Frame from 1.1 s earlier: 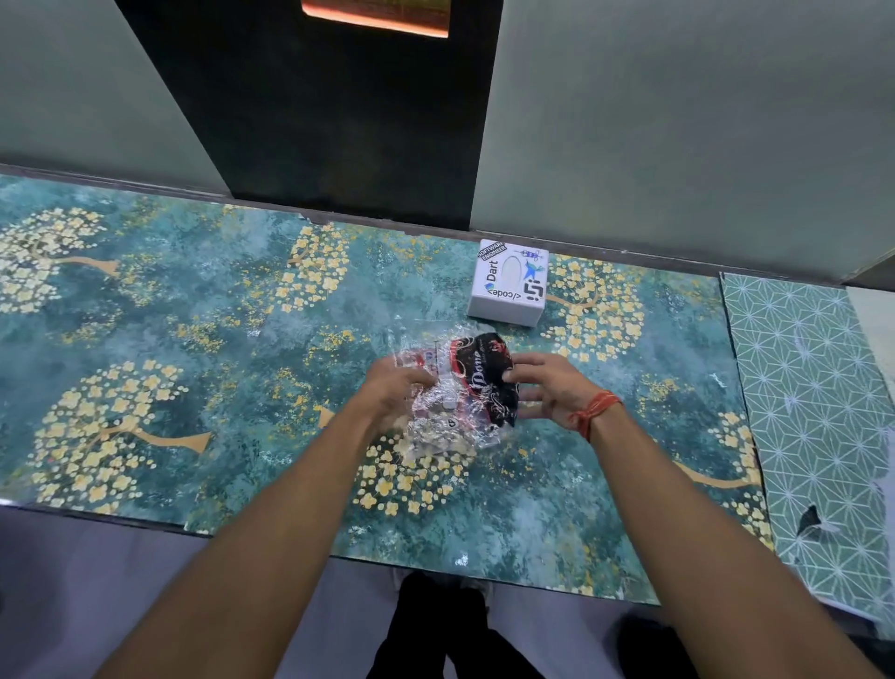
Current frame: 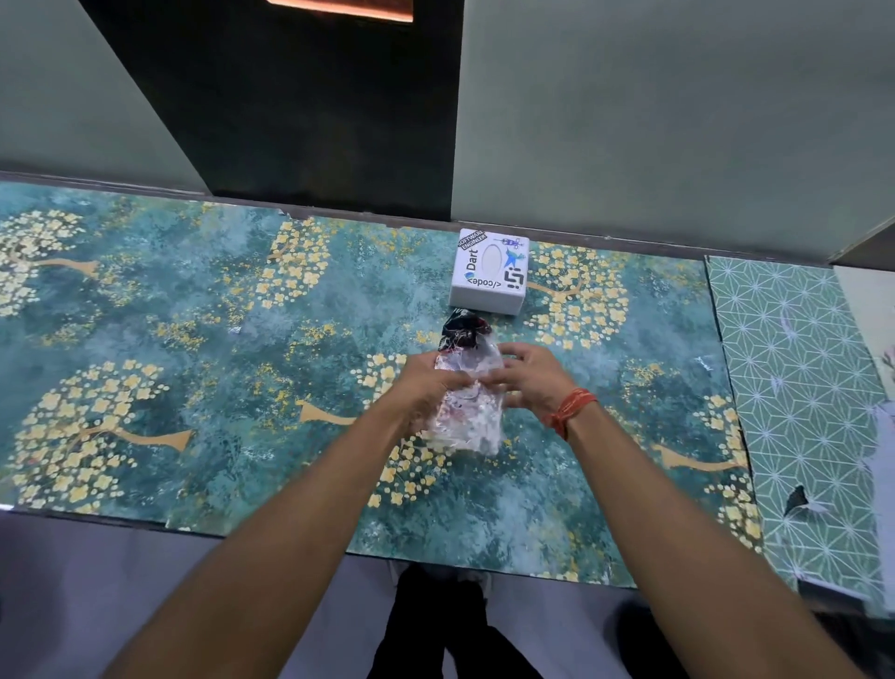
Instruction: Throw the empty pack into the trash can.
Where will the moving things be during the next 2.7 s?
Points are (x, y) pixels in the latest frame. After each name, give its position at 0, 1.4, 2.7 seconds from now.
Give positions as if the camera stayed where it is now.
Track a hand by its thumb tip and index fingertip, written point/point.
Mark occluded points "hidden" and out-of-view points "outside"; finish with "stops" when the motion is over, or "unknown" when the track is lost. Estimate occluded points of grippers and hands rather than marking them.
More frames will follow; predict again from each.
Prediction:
clear, black and red plastic snack wrapper: (467, 386) outside outside
left hand: (479, 383)/(459, 363) (560, 677)/(574, 678) outside/(701, 676)
right hand: (482, 383)/(495, 354) outside outside

